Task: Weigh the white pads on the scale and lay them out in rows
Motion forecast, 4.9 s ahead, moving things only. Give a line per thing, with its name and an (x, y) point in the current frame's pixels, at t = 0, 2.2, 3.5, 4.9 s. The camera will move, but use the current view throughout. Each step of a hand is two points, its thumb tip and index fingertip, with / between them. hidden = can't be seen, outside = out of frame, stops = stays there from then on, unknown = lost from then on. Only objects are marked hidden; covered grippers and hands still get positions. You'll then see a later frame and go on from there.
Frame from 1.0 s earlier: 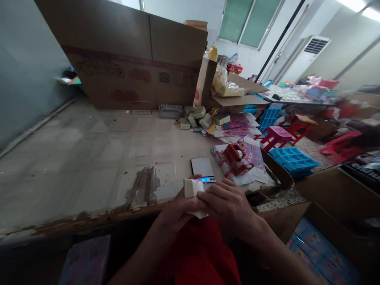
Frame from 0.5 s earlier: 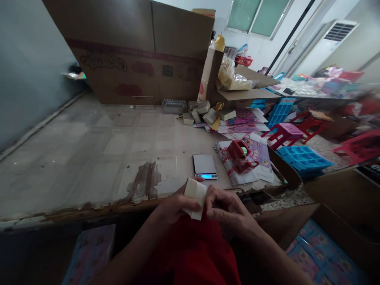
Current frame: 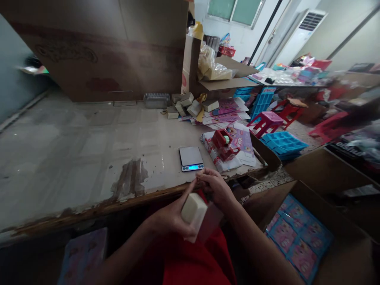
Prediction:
rubber band: (199, 181) (190, 138) stops
right hand: (198, 173)/(201, 177) (186, 218)/(173, 167) (195, 204)/(194, 195) (198, 204)/(198, 201)

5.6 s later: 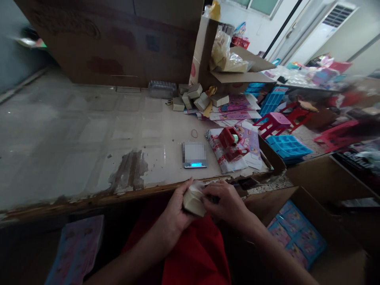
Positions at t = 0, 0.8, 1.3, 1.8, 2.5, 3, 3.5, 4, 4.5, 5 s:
thick stack of white pads: (195, 199) (187, 196) (190, 194) (195, 205) (196, 214) (195, 208) (193, 207) (195, 207) (196, 214) (193, 212)
small batch of white pads: hidden (197, 135) (194, 150) stops
left hand: (195, 179)/(200, 182) (189, 177)/(197, 181) (190, 176)/(198, 179) (197, 183)/(199, 187) (199, 191)/(202, 197) (193, 186)/(200, 194) (193, 185)/(200, 191) (196, 186)/(202, 191) (197, 193)/(202, 197) (195, 190)/(199, 195)
right hand: (206, 199)/(201, 201) (201, 140)/(199, 139) (197, 157)/(193, 145) (196, 223)/(196, 199) (204, 223)/(201, 206) (206, 198)/(200, 195) (210, 138)/(206, 138) (206, 158)/(202, 152) (214, 158)/(213, 150) (199, 159)/(195, 151)

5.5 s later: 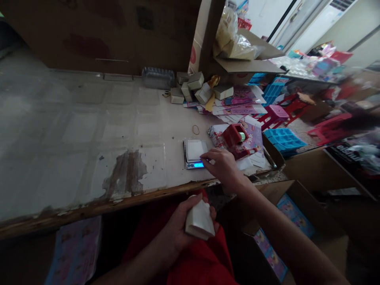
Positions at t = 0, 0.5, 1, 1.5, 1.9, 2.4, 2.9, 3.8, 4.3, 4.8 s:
thick stack of white pads: (200, 219) (196, 209) (193, 207) (198, 205) (194, 205) (191, 209) (193, 210) (169, 217) (98, 158) (115, 145)
small batch of white pads: (194, 150) (194, 150) (194, 150) (194, 150) (194, 150) (194, 150) (194, 150) (193, 144) (153, 79) (148, 98)
left hand: (200, 194)/(205, 200) (193, 187)/(203, 191) (189, 188)/(198, 188) (191, 191)/(198, 186) (188, 190)/(200, 182) (192, 206)/(194, 194) (193, 196)/(198, 190) (166, 205)/(171, 193) (88, 140)/(99, 138) (106, 128)/(109, 127)
right hand: (203, 160)/(201, 159) (198, 152)/(201, 157) (208, 151)/(206, 152) (211, 203)/(211, 209) (201, 212)/(199, 213) (198, 212)/(195, 213) (208, 163)/(207, 162) (200, 152)/(197, 151) (155, 81)/(158, 84) (153, 92)/(152, 85)

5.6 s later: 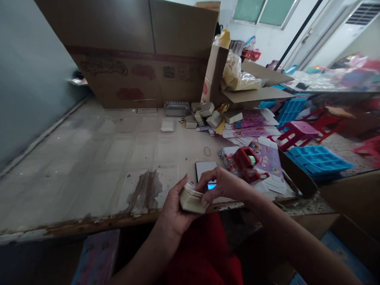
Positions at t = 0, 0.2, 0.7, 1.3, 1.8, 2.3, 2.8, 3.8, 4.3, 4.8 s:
thick stack of white pads: (193, 200) (194, 198) (194, 198) (187, 201) (198, 215) (204, 220) (208, 221) (209, 228) (206, 227) (203, 223)
small batch of white pads: hidden (196, 188) (212, 163) (207, 170) stops
few thin white pads: hidden hidden hidden hidden hidden hidden hidden hidden (220, 189) (213, 178)
left hand: (192, 176)/(200, 181) (192, 176)/(196, 181) (190, 176)/(192, 180) (186, 182)/(187, 184) (199, 195)/(198, 196) (209, 200)/(209, 203) (209, 201)/(209, 204) (206, 202)/(208, 212) (203, 201)/(205, 207) (202, 200)/(203, 203)
right hand: (201, 206)/(197, 194) (202, 196)/(200, 193) (219, 161)/(219, 166) (210, 180)/(209, 174) (216, 183)/(216, 178) (212, 231)/(209, 215) (218, 222)/(214, 214) (219, 232)/(217, 228) (228, 185)/(230, 190) (211, 181)/(210, 180)

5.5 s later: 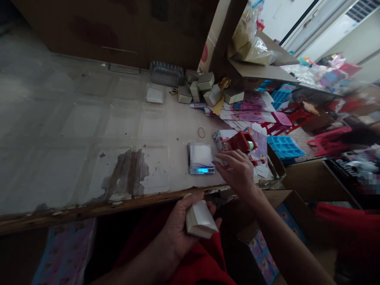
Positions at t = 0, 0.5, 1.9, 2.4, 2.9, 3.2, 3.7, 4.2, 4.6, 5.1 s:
thick stack of white pads: (201, 220) (200, 219) (200, 206) (195, 211) (195, 213) (194, 213) (179, 209) (77, 162) (85, 156) (154, 195)
small batch of white pads: (201, 154) (201, 154) (201, 154) (201, 154) (201, 154) (201, 153) (199, 144) (142, 73) (124, 91) (127, 91)
few thin white pads: (218, 161) (211, 164) (211, 188) (198, 208) hidden hidden hidden hidden hidden hidden
left hand: (201, 195)/(201, 196) (201, 194)/(199, 195) (197, 186)/(199, 185) (196, 194)/(199, 184) (198, 201)/(198, 192) (195, 200)/(195, 190) (181, 198)/(182, 185) (70, 143)/(73, 140) (73, 135)/(77, 140) (156, 164)/(159, 169)
right hand: (216, 162)/(215, 156) (208, 164)/(206, 159) (222, 193)/(223, 200) (206, 214)/(207, 221) (213, 183)/(212, 184) (203, 165)/(204, 163) (205, 152)/(203, 152) (131, 74)/(132, 77) (117, 92)/(118, 85) (162, 206)/(157, 184)

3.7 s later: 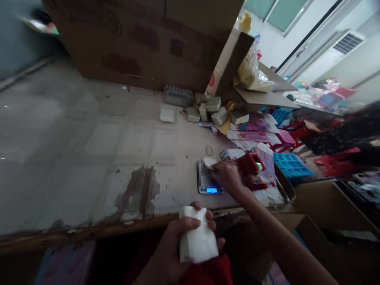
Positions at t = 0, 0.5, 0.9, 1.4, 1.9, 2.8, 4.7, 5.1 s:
thick stack of white pads: (198, 236) (109, 182) (116, 177) (177, 219) (207, 216) (201, 204) (221, 239) (221, 240)
small batch of white pads: (210, 163) (161, 98) (144, 113) stops
small batch of white pads: hidden hidden hidden hidden (211, 205) (213, 171) (219, 176) (219, 176)
left hand: (200, 223)/(198, 208) (105, 165)/(106, 161) (108, 157)/(109, 161) (179, 187)/(180, 191) (204, 189)/(204, 192) (199, 182)/(197, 184) (222, 214)/(223, 214) (218, 212)/(219, 216)
right hand: (216, 172)/(214, 171) (153, 101)/(153, 102) (141, 115)/(142, 109) (186, 232)/(179, 207) (221, 219)/(209, 204) (215, 181)/(212, 178) (230, 251)/(224, 233) (231, 240)/(225, 231)

